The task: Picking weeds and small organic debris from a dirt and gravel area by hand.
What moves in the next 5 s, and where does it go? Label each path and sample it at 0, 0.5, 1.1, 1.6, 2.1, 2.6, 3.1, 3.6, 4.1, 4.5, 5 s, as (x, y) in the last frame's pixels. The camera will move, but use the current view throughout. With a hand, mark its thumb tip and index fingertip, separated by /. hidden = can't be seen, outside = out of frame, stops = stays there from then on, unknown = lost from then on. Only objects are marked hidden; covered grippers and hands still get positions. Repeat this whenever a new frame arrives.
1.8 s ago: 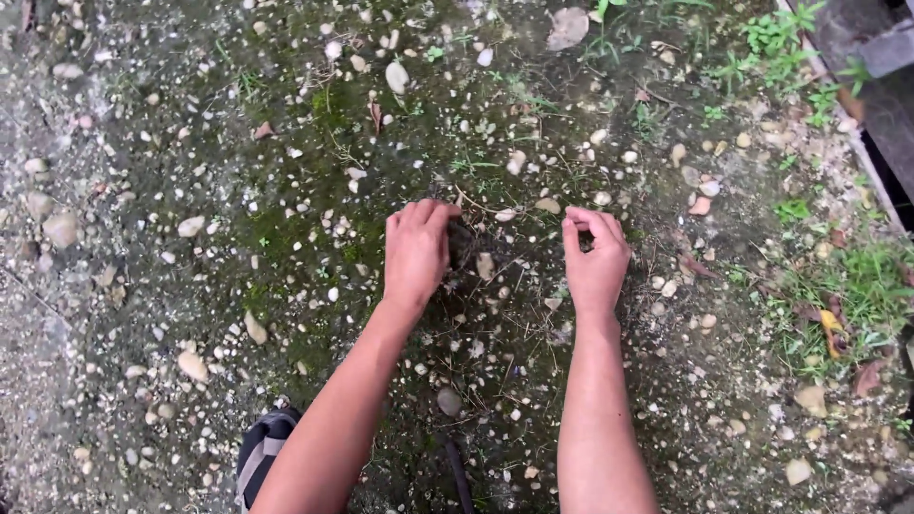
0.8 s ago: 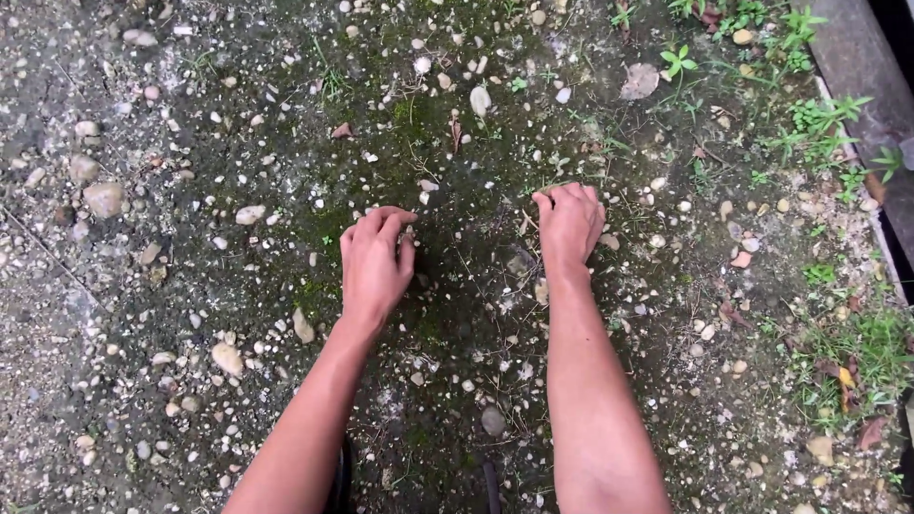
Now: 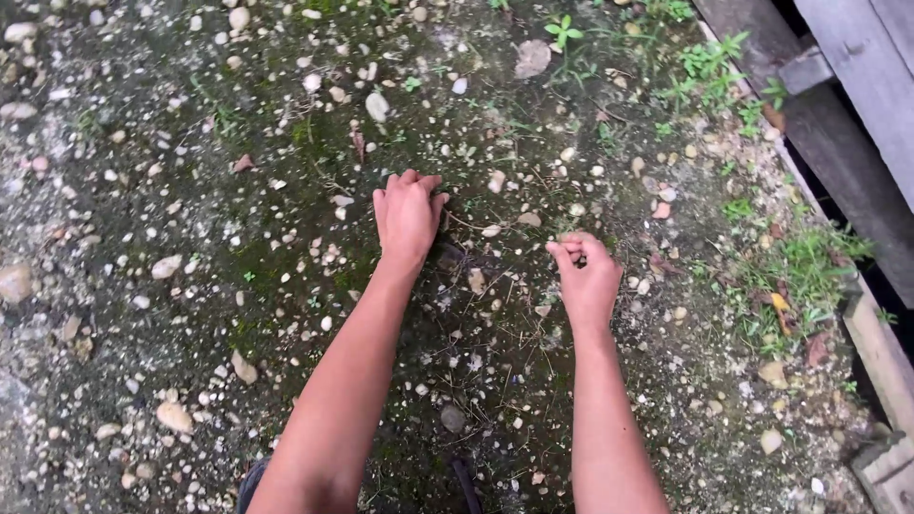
thin grass sprig: (561, 236) (572, 246) (597, 259) hidden hidden hidden hidden hidden hidden hidden hidden
left hand: (443, 202)/(438, 188) (457, 204)/(455, 207) (481, 209)/(474, 209) (663, 296)/(675, 287) (599, 258)/(603, 253) (453, 223)/(458, 217) (451, 239)/(457, 236) (471, 253)/(476, 244) (492, 242)/(485, 246) (641, 277)/(631, 279) (639, 290)/(664, 266)
right hand: (549, 246)/(559, 244) (563, 259)/(570, 255) (585, 271)/(591, 269) (754, 324)/(759, 319) (671, 313)/(675, 299) (530, 265)/(530, 253) (522, 257)/(524, 251) (557, 253)/(556, 251) (579, 269)/(579, 262) (706, 328)/(711, 327) (739, 323)/(750, 319)

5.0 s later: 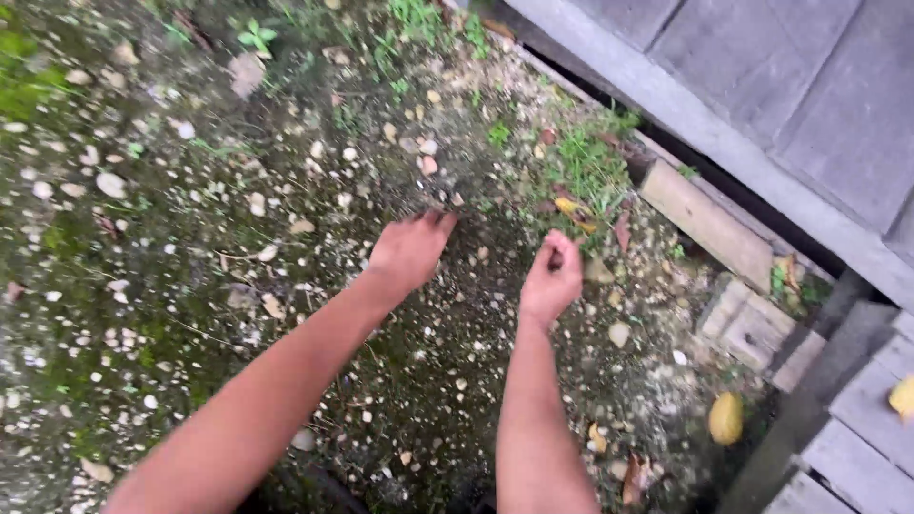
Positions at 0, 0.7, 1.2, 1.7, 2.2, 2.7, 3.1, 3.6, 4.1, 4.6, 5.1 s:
small grass tuft: (223, 148) (223, 148) (223, 148) (223, 148) (223, 148) (221, 143) (233, 152) (285, 161) (410, 211) hidden hidden
left hand: (428, 256)/(446, 224) (269, 236)/(271, 207) (243, 204)/(241, 192) (261, 205)/(260, 206) (224, 206)/(221, 208) (195, 216)/(195, 214) (195, 213)/(195, 210) (230, 206)/(230, 194) (292, 194)/(290, 194) (420, 242)/(411, 248) (422, 249)/(419, 250)
right hand: (543, 246)/(545, 239) (341, 223)/(346, 212) (336, 207)/(342, 208) (337, 201)/(336, 203) (314, 207)/(308, 198) (248, 173)/(253, 159) (263, 171)/(266, 172) (312, 186)/(319, 191) (421, 227)/(430, 228) (502, 258)/(508, 254) (555, 249)/(566, 243)

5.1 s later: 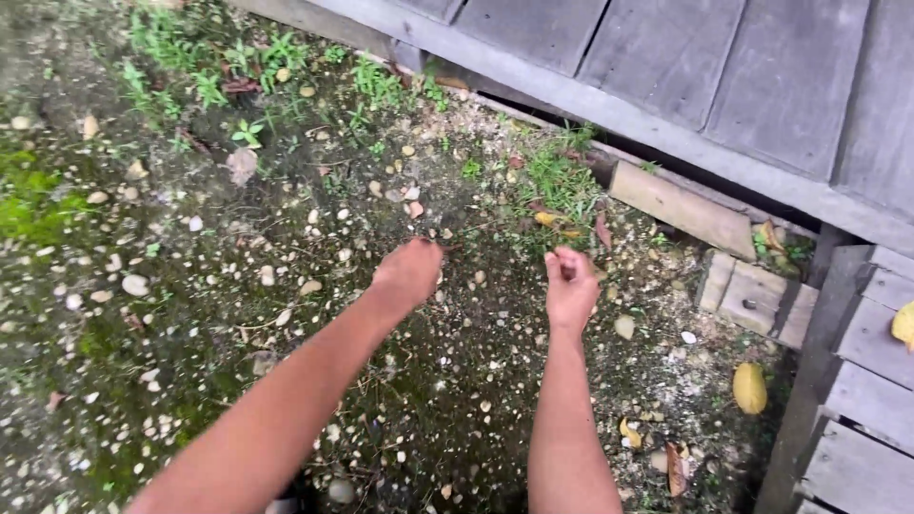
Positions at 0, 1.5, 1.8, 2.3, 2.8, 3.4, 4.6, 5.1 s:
wispy dark green weed: (333, 186) (333, 186) (333, 186) (333, 186) (333, 186) (333, 186) (384, 197) (487, 227)
left hand: (425, 281)/(423, 283) (317, 285)/(329, 272) (316, 275)/(331, 259) (315, 254)/(326, 238) (326, 235)/(308, 200) (307, 247)/(274, 212) (329, 270)/(305, 230) (375, 228)/(351, 208)
right hand: (548, 256)/(556, 248) (451, 277)/(452, 274) (487, 249)/(506, 227) (425, 239)/(427, 234) (381, 250)/(388, 228) (365, 206)/(368, 191) (391, 206)/(392, 204) (497, 236)/(494, 233)

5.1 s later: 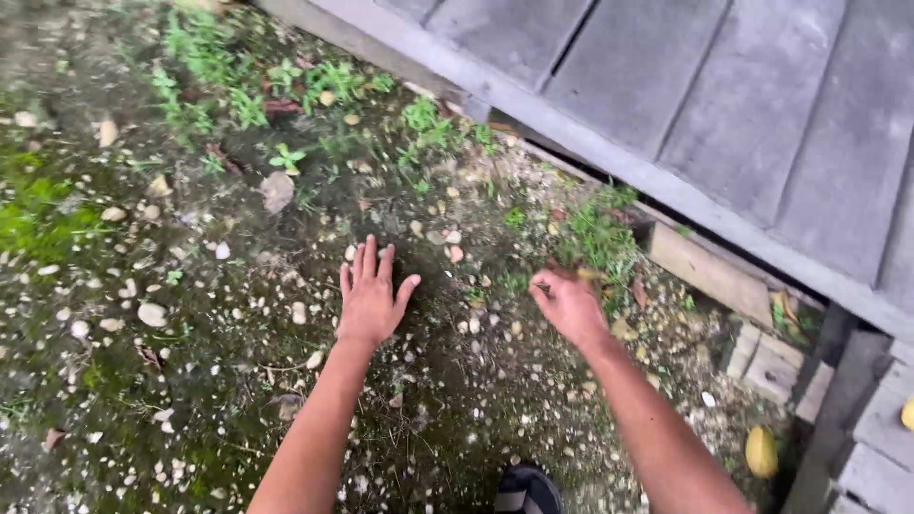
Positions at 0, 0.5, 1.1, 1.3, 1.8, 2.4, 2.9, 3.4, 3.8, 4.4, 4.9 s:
small bright green leafy weed: (514, 218) (514, 218) (514, 218) (514, 218) (514, 218) (514, 218) (512, 218) (554, 238) hidden hidden hidden
left hand: (419, 277)/(390, 250) (434, 300)/(420, 273) (397, 315)/(394, 292) (402, 309)/(395, 292) (463, 259)/(455, 234) (461, 229)/(462, 205) (448, 228)/(450, 206) (461, 241)/(460, 214) (474, 250)/(474, 224) (426, 245)/(433, 224) (400, 229)/(381, 202)
right hand: (537, 291)/(533, 286) (556, 288)/(553, 285) (491, 303)/(485, 307) (484, 299)/(488, 299) (549, 286)/(541, 269) (517, 237)/(523, 215) (511, 230)/(512, 228) (552, 247)/(552, 239) (605, 271)/(614, 273) (531, 257)/(533, 254) (433, 206)/(431, 191)

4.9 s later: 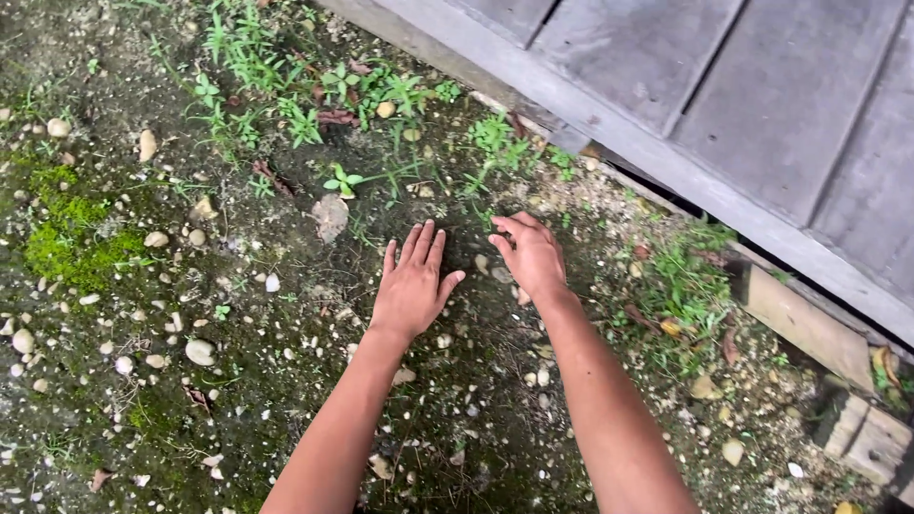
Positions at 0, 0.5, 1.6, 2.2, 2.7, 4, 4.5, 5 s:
narrow-leaved green weed: (476, 183) (476, 183) (476, 183) (476, 183) (476, 183) (491, 192) (624, 300) hidden
left hand: (465, 273)/(442, 237) (443, 260)/(433, 229) (454, 228)/(448, 230) (614, 307)/(618, 305) (529, 300)/(548, 278) (436, 250)/(431, 229) (493, 264)/(489, 242) (524, 281)/(523, 260)
right hand: (496, 238)/(493, 220) (513, 227)/(511, 228) (589, 303)/(588, 301) (683, 354)/(684, 358) (653, 324)/(652, 321) (493, 203)/(496, 199) (610, 302)/(610, 293) (639, 310)/(647, 314)

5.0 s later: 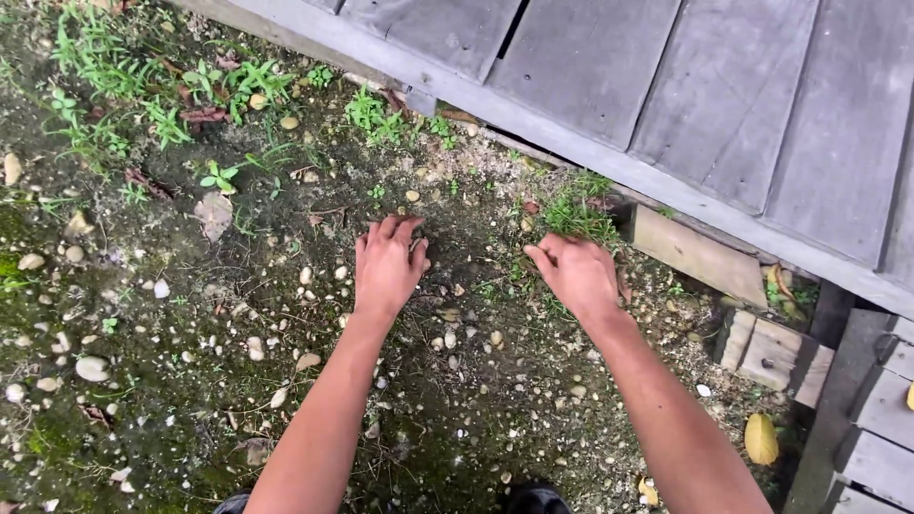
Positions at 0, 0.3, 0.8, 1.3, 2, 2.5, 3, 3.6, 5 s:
long-bladed grass weed: (271, 160) (271, 160) (271, 160) (298, 157) (395, 222) hidden hidden hidden hidden
left hand: (422, 248)/(419, 228) (388, 236)/(383, 221) (333, 183)/(319, 167) (334, 177)/(335, 175) (428, 244)/(424, 245) (462, 289)/(479, 253) (333, 351)/(345, 307) (259, 288)/(253, 267) (275, 231)/(277, 234)
right hand: (532, 259)/(542, 263) (471, 253)/(471, 248) (407, 240)/(404, 235) (447, 229)/(440, 226) (535, 289)/(540, 290) (573, 307)/(576, 299) (496, 301)/(495, 286) (384, 281)/(385, 273) (420, 274)/(420, 269)

